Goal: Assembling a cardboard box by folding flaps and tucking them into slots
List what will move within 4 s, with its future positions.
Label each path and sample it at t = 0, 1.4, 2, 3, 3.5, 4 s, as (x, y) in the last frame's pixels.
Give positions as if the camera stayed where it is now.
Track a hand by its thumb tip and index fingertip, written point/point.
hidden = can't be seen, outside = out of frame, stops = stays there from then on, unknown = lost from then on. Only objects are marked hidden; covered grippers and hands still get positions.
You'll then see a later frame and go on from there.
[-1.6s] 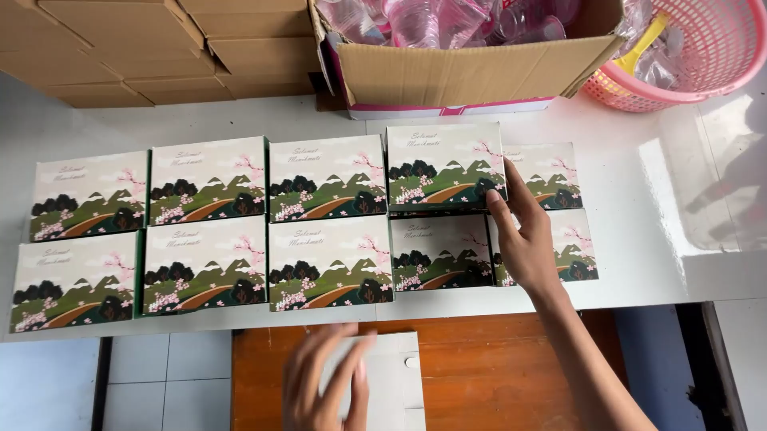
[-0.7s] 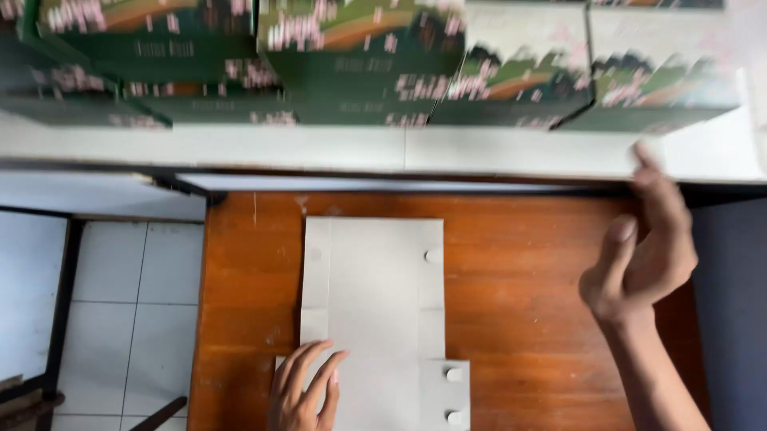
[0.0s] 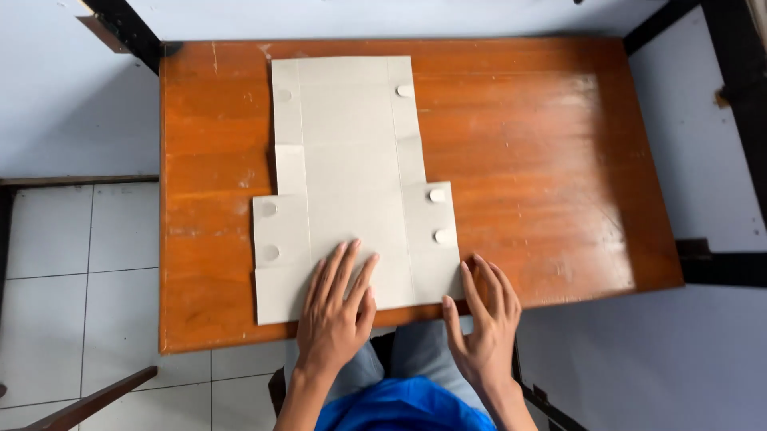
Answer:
die-cut cardboard box blank, grey inside and green outside: (352, 186) (372, 188) (370, 193) (352, 189) (357, 186) (356, 182)
left hand: (369, 288)/(376, 254) (375, 280)/(390, 253) (325, 295)/(326, 271) (350, 299)/(347, 286) (357, 323)/(351, 298) (345, 326)/(348, 304)
right hand: (448, 299)/(463, 265) (394, 343)/(413, 292) (404, 352)/(418, 309) (352, 333)/(351, 297) (318, 317)/(322, 267) (311, 323)/(317, 267)

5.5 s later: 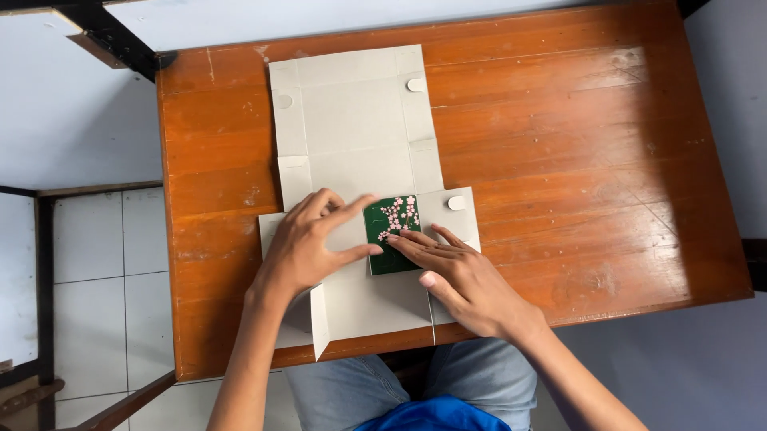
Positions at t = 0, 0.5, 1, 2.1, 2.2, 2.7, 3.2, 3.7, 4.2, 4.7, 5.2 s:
die-cut cardboard box blank, grey inside and green outside: (360, 192) (360, 196) (358, 198) (347, 214) (346, 214) (341, 211) (348, 207) stops
left hand: (375, 249)/(372, 197) (373, 252)/(376, 211) (375, 254)/(375, 211) (267, 298)/(245, 264) (270, 298)/(244, 263) (296, 273)/(326, 261) (354, 289)/(329, 241) (362, 299)/(319, 264) (347, 292)/(324, 241) (248, 288)/(266, 277) (265, 332)/(265, 278)
right hand: (421, 271)/(385, 240) (433, 259)/(406, 224) (453, 291)/(416, 260) (331, 325)/(328, 271) (330, 325)/(326, 272) (329, 342)/(308, 308) (333, 358)/(328, 322) (338, 364)/(333, 320) (376, 393)/(362, 365) (468, 277)/(434, 253) (454, 318)/(456, 247)

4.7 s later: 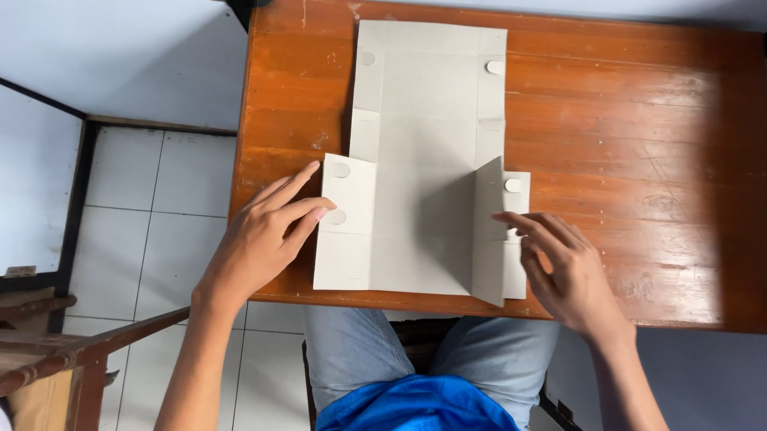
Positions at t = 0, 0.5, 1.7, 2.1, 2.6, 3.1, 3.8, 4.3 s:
die-cut cardboard box blank, grey inside and green outside: (427, 165) (424, 163) (438, 151) (449, 142) (451, 143) stops
left hand: (317, 215)/(331, 211) (317, 263)/(329, 212) (427, 230)/(438, 197) (429, 225)/(447, 213) (468, 236)/(459, 218) (502, 238)/(508, 193) (492, 245)/(496, 166) (484, 237)/(476, 219)
right hand: (527, 244)/(498, 216) (498, 286)/(514, 218) (494, 233)/(519, 187) (516, 219)/(509, 234) (506, 216)/(493, 224) (510, 218)/(493, 226) (512, 219)/(503, 240) (512, 222)/(500, 240)

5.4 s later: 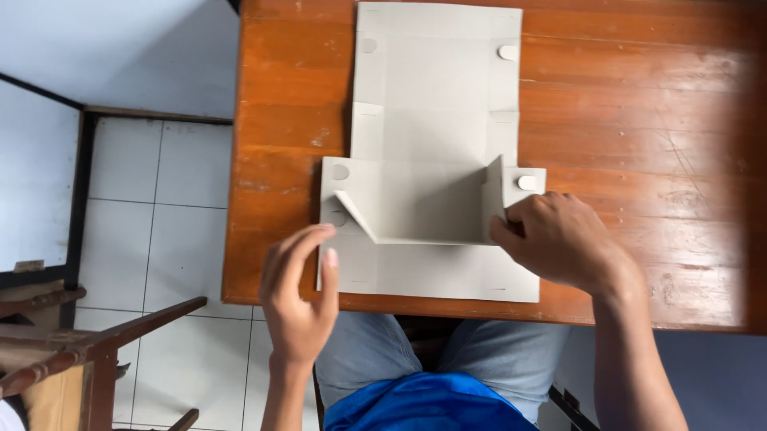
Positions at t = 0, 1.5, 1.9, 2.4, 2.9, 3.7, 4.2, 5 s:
die-cut cardboard box blank, grey inside and green outside: (434, 156) (405, 161) (396, 160) (389, 157) (387, 155) (384, 154) (392, 148) (416, 140)
left hand: (329, 252)/(329, 232) (349, 226)/(345, 192) (362, 228)/(351, 197) (360, 222)/(351, 195) (359, 224)/(349, 201) (352, 226)/(340, 199) (358, 226)/(350, 202) (368, 225)/(359, 208)
right hand: (504, 223)/(543, 245) (381, 244)/(370, 218) (379, 247)/(368, 207) (377, 246)/(364, 206) (375, 247)/(368, 209) (386, 236)/(366, 206) (374, 219)/(367, 209) (377, 222)/(366, 210)

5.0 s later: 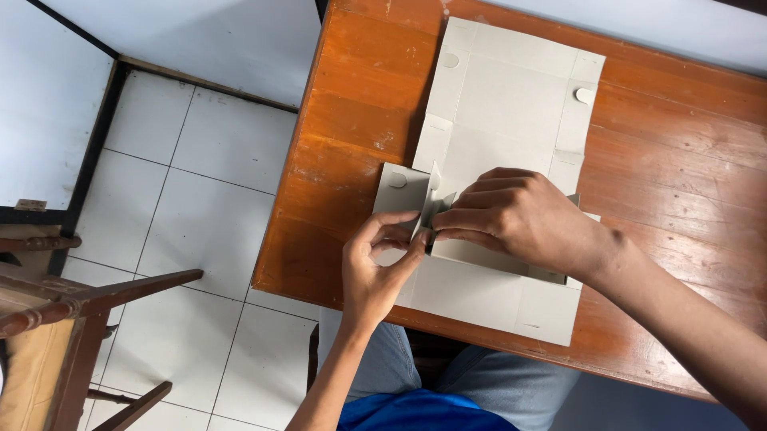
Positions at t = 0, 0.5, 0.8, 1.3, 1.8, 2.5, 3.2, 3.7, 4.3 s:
die-cut cardboard box blank, grey inside and green outside: (497, 165) (499, 165) (503, 167) (504, 165) (503, 166) (509, 169) (506, 182) (510, 185) (500, 179)
left hand: (426, 239)/(419, 220) (424, 237)/(421, 220) (443, 261)/(429, 219) (444, 248)/(435, 222) (434, 240)/(428, 234) (439, 232)/(420, 245) (437, 230)/(418, 260) (445, 244)/(425, 273) (496, 163)/(489, 152)
right hand: (441, 239)/(431, 225) (440, 232)/(434, 219) (444, 245)/(427, 226) (446, 237)/(471, 209) (448, 240)/(492, 212) (463, 230)/(484, 224) (552, 258)/(591, 283) (573, 256)/(603, 292) (585, 202)/(590, 178)

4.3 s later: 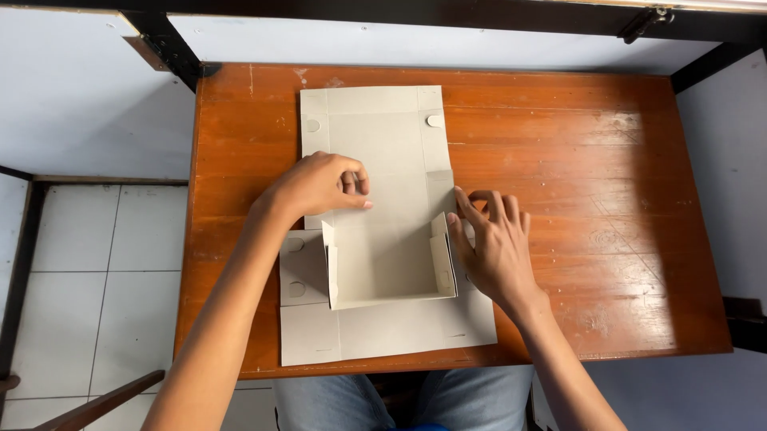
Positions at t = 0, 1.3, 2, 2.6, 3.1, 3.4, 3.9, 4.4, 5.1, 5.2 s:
left hand: (366, 205)/(361, 196) (403, 201)/(363, 184) (336, 168)/(337, 183) (310, 244)/(316, 215) (293, 246)/(345, 210) (308, 234)/(342, 211) (314, 183)/(299, 161) (318, 171)/(326, 145) (335, 164)/(341, 135) (337, 166)/(341, 132)
right hand: (454, 218)/(455, 196) (462, 228)/(453, 231) (463, 194)/(417, 169) (380, 243)/(347, 228) (384, 252)/(354, 235) (376, 250)/(350, 238) (451, 172)/(455, 151) (439, 159)/(418, 142) (413, 158)/(405, 130) (410, 160)/(403, 123)

